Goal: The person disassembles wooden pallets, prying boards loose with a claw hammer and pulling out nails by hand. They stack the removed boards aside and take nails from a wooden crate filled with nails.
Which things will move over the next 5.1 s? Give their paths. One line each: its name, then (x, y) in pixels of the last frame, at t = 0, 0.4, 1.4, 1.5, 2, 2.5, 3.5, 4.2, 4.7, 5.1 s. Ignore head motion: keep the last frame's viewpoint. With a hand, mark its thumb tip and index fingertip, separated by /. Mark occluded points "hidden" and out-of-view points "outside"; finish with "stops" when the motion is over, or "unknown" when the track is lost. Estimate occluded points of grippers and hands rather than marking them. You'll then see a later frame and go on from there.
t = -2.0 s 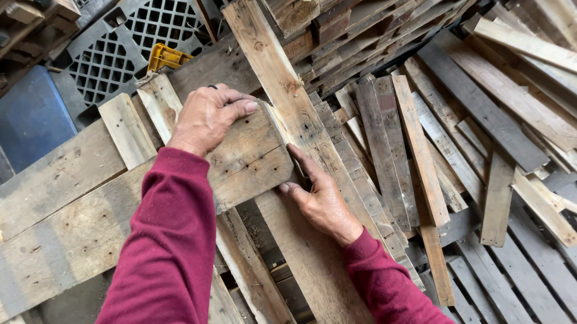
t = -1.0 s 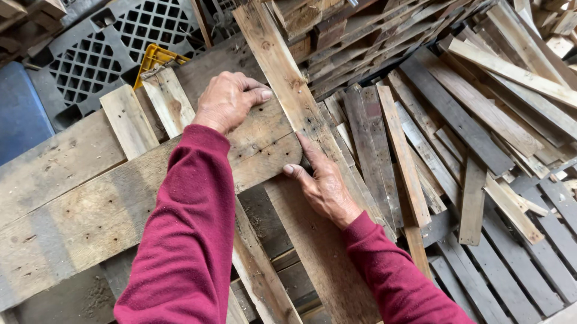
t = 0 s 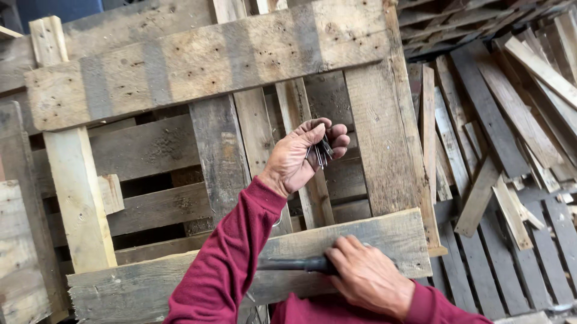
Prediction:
claw hammer with black grip: (298, 265) (437, 155) (405, 100) (421, 81) (462, 15) (516, 28) outside outside (388, 108) (242, 84)
handful of dark nails: (322, 149) (332, 85) (349, 7) (352, 10) (357, 13) outside (296, 2) outside (189, 76) (104, 136)
left hand: (320, 123)/(329, 121) (322, 54)/(333, 61) outside (370, 2)/outside (370, 9)/(370, 5) outside outside outside outside/(248, 2) (79, 121)/(84, 115)
right hand: (334, 276)/(331, 251) (431, 196)/(432, 199) (413, 138)/(415, 141) (424, 125)/(421, 131) (442, 71)/(435, 81) (441, 54)/(434, 68) (449, 53)/(436, 73) (460, 57)/(446, 68) (371, 89)/(373, 102) (262, 117)/(271, 125)

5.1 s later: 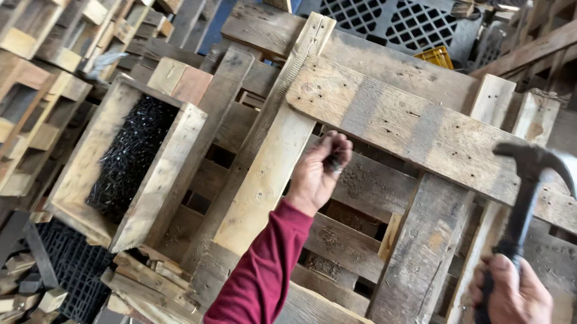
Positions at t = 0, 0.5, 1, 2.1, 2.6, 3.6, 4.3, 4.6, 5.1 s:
claw hammer with black grip: (518, 221) (393, 181) (384, 184) (384, 122) (397, 85) (414, 71) (416, 121) (417, 129) (319, 48)
handful of dark nails: (334, 161) (305, 147) hidden (313, 71) (304, 71) hidden hidden hidden hidden
left hand: (326, 136)/(336, 135) (304, 126)/(311, 122) (306, 56)/(306, 66) (327, 67)/(321, 71) (313, 68)/(312, 63) (323, 59)/(325, 66) (319, 68)/(322, 80) (305, 73)/(303, 73) (376, 87)/(375, 92)
right hand: (498, 253)/(486, 259) (392, 207)/(389, 223) (378, 208)/(383, 227) (369, 161)/(372, 161) (371, 130)/(371, 124) (414, 97)/(406, 121) (438, 132)/(422, 158) (426, 153)/(423, 170) (348, 67)/(376, 71)

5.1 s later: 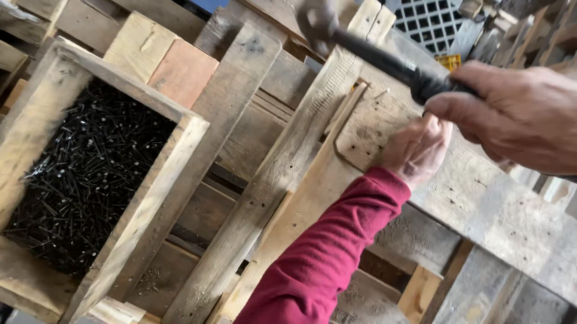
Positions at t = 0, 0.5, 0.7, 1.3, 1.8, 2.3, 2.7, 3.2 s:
claw hammer with black grip: (397, 68) (398, 102) (398, 98) (403, 84) (417, 71) (413, 119) (405, 82) (529, 118)
left hand: (436, 124)/(431, 128) (446, 133)/(437, 139) (444, 137)/(435, 143) (448, 127)/(438, 129) (447, 126)/(441, 124) (445, 136)/(444, 116) (452, 127)/(443, 128) (442, 118)/(442, 108)
right hand: (441, 115)/(464, 121) (434, 119)/(460, 129) (434, 125)/(460, 131) (456, 115)/(477, 120) (487, 122)/(507, 124) (452, 140)/(481, 144) (449, 112)/(465, 120) (515, 178)/(502, 177)

